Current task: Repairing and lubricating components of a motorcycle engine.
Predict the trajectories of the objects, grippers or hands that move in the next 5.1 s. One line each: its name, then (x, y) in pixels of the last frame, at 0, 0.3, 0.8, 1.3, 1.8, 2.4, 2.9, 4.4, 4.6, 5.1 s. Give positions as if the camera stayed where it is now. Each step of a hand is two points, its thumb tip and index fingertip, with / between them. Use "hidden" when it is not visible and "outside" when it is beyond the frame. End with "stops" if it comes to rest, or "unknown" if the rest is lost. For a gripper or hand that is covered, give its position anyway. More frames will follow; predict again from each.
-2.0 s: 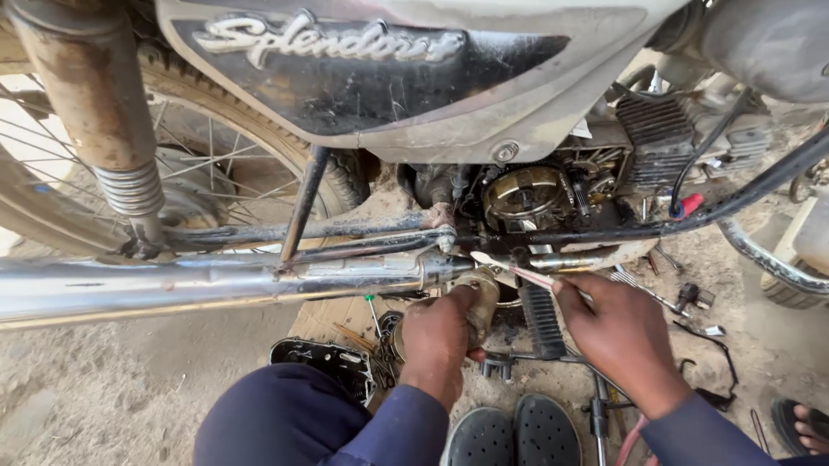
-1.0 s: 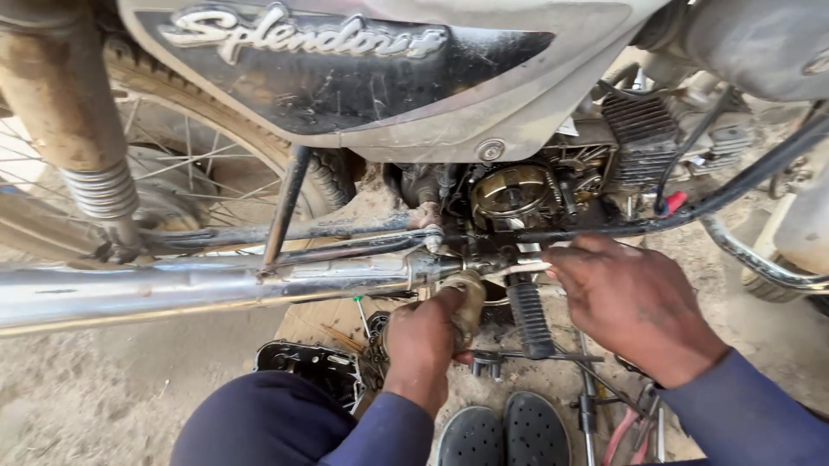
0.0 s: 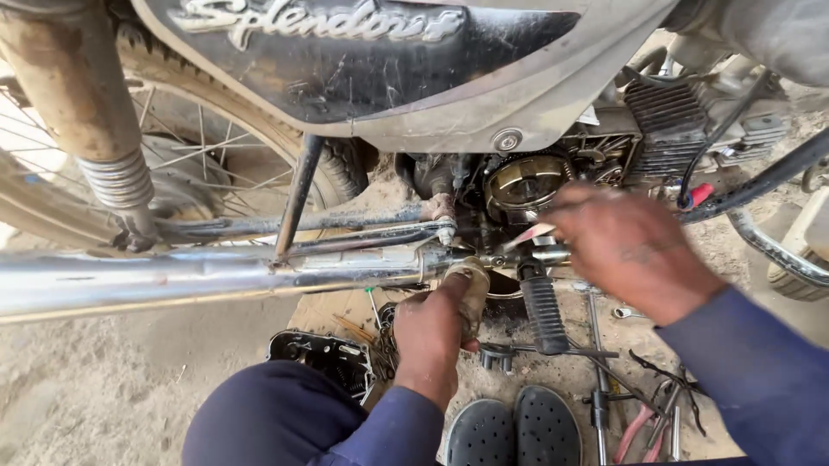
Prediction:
pink and white toothbrush: (534, 233) (537, 233) (538, 237) (511, 232) (545, 233) (556, 218) (577, 221) (588, 226) (633, 234) (598, 226)
yellowed plastic squeeze bottle: (469, 293) (467, 288) (467, 277) (466, 282) (479, 285) (490, 291) (498, 289) (535, 280) (556, 277) (552, 271)
left hand: (459, 274)/(467, 297) (459, 273)/(470, 293) (457, 265)/(472, 281) (457, 268)/(465, 287) (467, 271)/(481, 284) (481, 282)/(494, 292) (489, 277)/(492, 289) (533, 265)/(534, 275) (551, 260)/(555, 269) (546, 253)/(546, 263)
right hand: (585, 228)/(546, 226) (566, 243)/(564, 227) (555, 248)/(557, 237) (540, 256)/(542, 247) (561, 249)/(558, 238) (573, 243)/(569, 234) (603, 248)/(598, 248) (610, 251)/(614, 252) (652, 260)/(651, 261) (628, 257)/(621, 254)

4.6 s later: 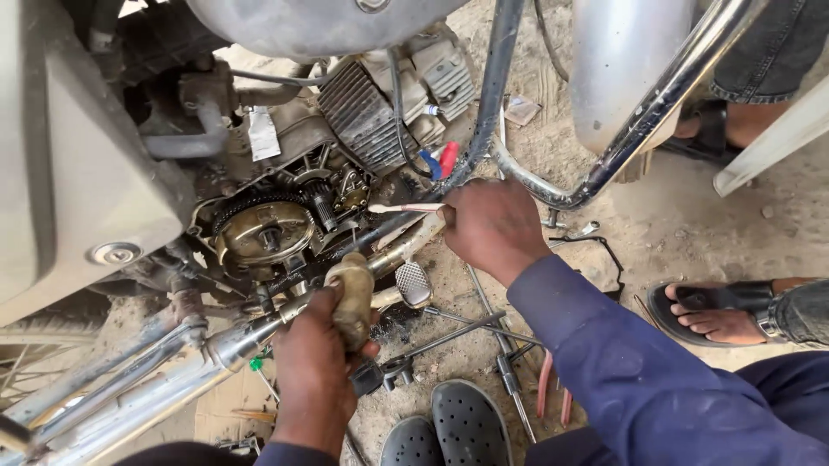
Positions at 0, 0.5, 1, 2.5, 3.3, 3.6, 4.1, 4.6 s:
pink and white toothbrush: (421, 207) (401, 208) (377, 218) (458, 200) (444, 203) (442, 218) (437, 206) (437, 209)
yellowed plastic squeeze bottle: (351, 298) (342, 296) (340, 299) (329, 306) (347, 313) (343, 311) (302, 332) (313, 327)
left hand: (331, 287)/(352, 287) (319, 285)/(339, 287) (315, 289)/(347, 288) (304, 303)/(340, 298) (338, 306)/(361, 307) (335, 302)/(357, 306) (283, 320)/(323, 332) (293, 317)/(332, 326)
right hand: (451, 225)/(452, 225) (442, 224)/(436, 223) (413, 224)/(407, 223) (485, 209)/(502, 200) (474, 221)/(484, 219) (454, 237)/(474, 226) (454, 226)/(473, 215) (451, 226)/(470, 219)

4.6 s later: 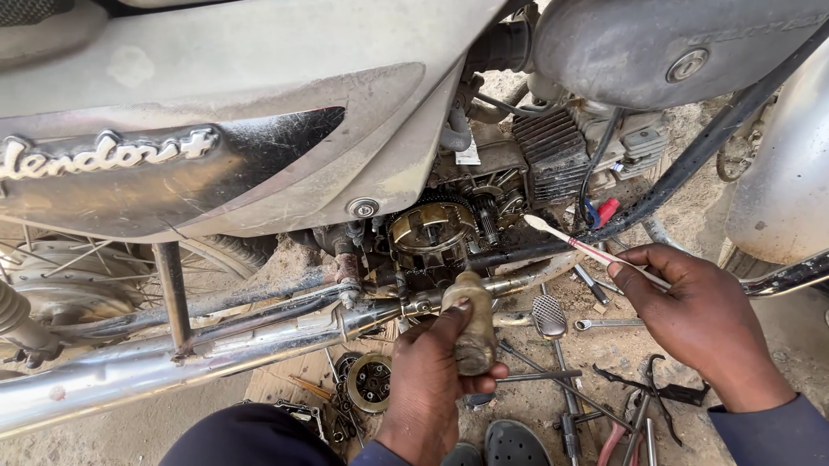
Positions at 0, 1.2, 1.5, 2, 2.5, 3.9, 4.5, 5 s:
pink and white toothbrush: (596, 252) (533, 234) (539, 236) (523, 248) (532, 252) (527, 223) (510, 231) (532, 233)
yellowed plastic squeeze bottle: (470, 324) (477, 319) (494, 308) (503, 301) (496, 305) (490, 303) (476, 302) (475, 300)
left hand: (461, 309)/(481, 327) (467, 303)/(488, 313) (487, 294)/(503, 302) (493, 284)/(509, 295) (486, 289)/(503, 298) (481, 286)/(496, 294) (462, 283)/(483, 288) (466, 283)/(482, 285)
right hand: (613, 272)/(623, 271) (563, 248)/(562, 241) (568, 254)/(566, 245) (552, 265)/(551, 269) (558, 263)/(552, 262) (551, 241)/(546, 231) (527, 238)/(525, 228) (539, 236)/(544, 228)

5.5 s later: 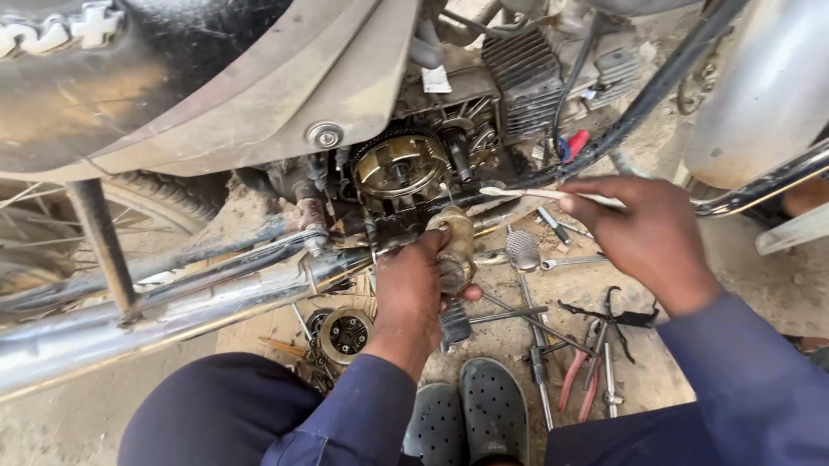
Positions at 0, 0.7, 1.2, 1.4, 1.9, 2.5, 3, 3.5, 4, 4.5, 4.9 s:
pink and white toothbrush: (551, 194) (611, 239) (521, 323) (512, 358) stops
yellowed plastic squeeze bottle: (452, 249) (481, 231) (474, 229) (501, 247) (634, 274) (660, 273) (654, 272) (654, 275) (651, 272) (690, 258) (712, 240)
left hand: (440, 228)/(460, 236) (495, 263)/(477, 194) (491, 267)/(466, 206) (518, 292)/(498, 237) (521, 247)/(523, 234) (469, 201)/(480, 191) (471, 191)/(476, 189) (461, 188)/(472, 192) (472, 199)/(480, 197) (523, 232)/(526, 232) (518, 239)/(513, 210)
right hand: (566, 205)/(569, 188) (642, 263)/(633, 236) (563, 331)/(549, 319) (556, 328)/(568, 291) (600, 313)/(600, 274) (629, 298)/(635, 260) (622, 303)/(630, 258) (620, 304)/(631, 260) (618, 302)/(627, 259) (686, 276)/(675, 243) (757, 248)/(725, 231)

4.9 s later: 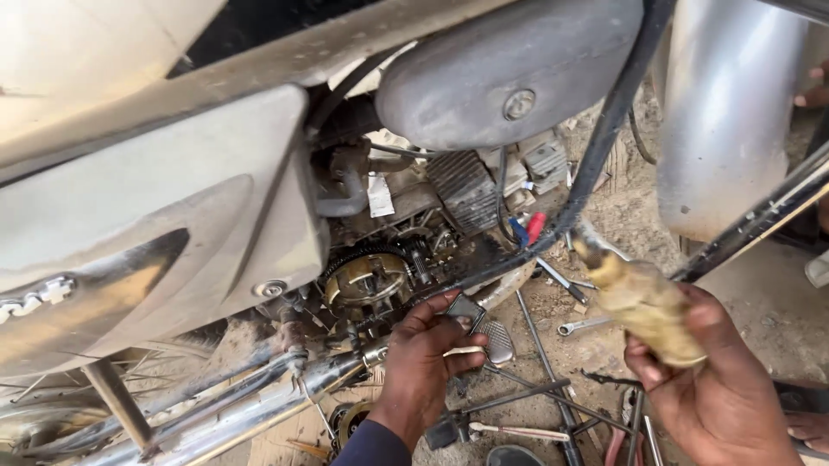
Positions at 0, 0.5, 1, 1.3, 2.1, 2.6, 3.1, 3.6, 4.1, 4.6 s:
yellowed plastic squeeze bottle: (644, 306) (562, 340) (552, 350) (553, 342) (586, 327) (566, 342) (559, 345) (552, 344) (619, 304) (637, 300)
small square mesh oil filter screen: (464, 312) (446, 313) (452, 317) (452, 311) (453, 313) (466, 314) (470, 314) (471, 317) (447, 296) (415, 268)
left hand: (460, 328)/(456, 298) (457, 325)/(457, 309) (439, 307)/(455, 304) (453, 323)/(458, 298) (437, 295)/(464, 305) (477, 337)/(459, 282) (479, 337)/(461, 284) (485, 341)/(461, 285) (446, 291)/(455, 318) (394, 264)/(405, 269)
right hand: (677, 314)/(662, 291) (551, 354)/(582, 311) (529, 373)/(555, 324) (532, 360)/(564, 316) (591, 321)/(613, 300) (541, 361)/(580, 310) (536, 358)/(584, 317) (522, 362)/(573, 318) (630, 306)/(638, 296) (652, 297)/(659, 293)

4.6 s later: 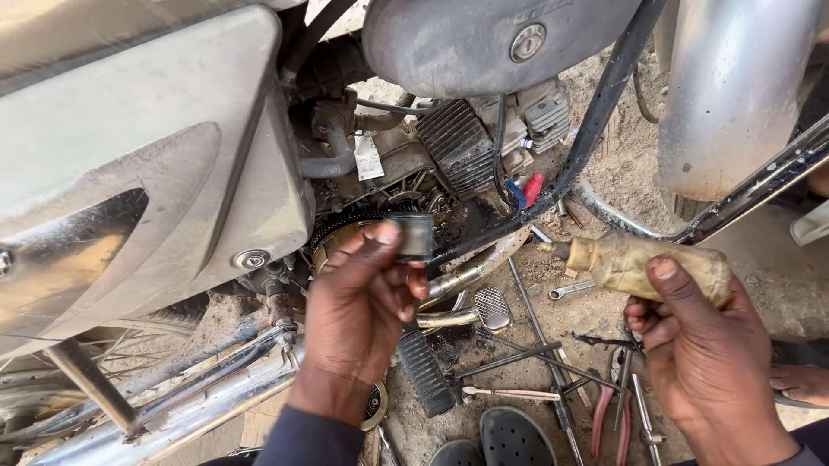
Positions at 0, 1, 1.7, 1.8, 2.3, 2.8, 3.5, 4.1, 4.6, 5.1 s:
yellowed plastic squeeze bottle: (648, 268) (653, 269) (654, 277) (656, 274) (628, 280) (664, 273) (675, 291) (616, 331) (598, 343) (600, 342)
small square mesh oil filter screen: (411, 237) hidden hidden hidden hidden hidden hidden (461, 284) (462, 288) (468, 289)
left hand: (387, 233)/(400, 238) (448, 269)/(455, 285) (535, 438)/(524, 440) (516, 358)/(512, 364) unknown
right hand: (665, 264)/(671, 260) (702, 262)/(677, 274) (726, 261)/(679, 267) (717, 259)/(670, 266) (683, 257)/(642, 263) (740, 255)/(685, 264) (748, 279)/(715, 293) (603, 343)/(640, 292) (569, 374)/(603, 320) (569, 368)/(619, 309)

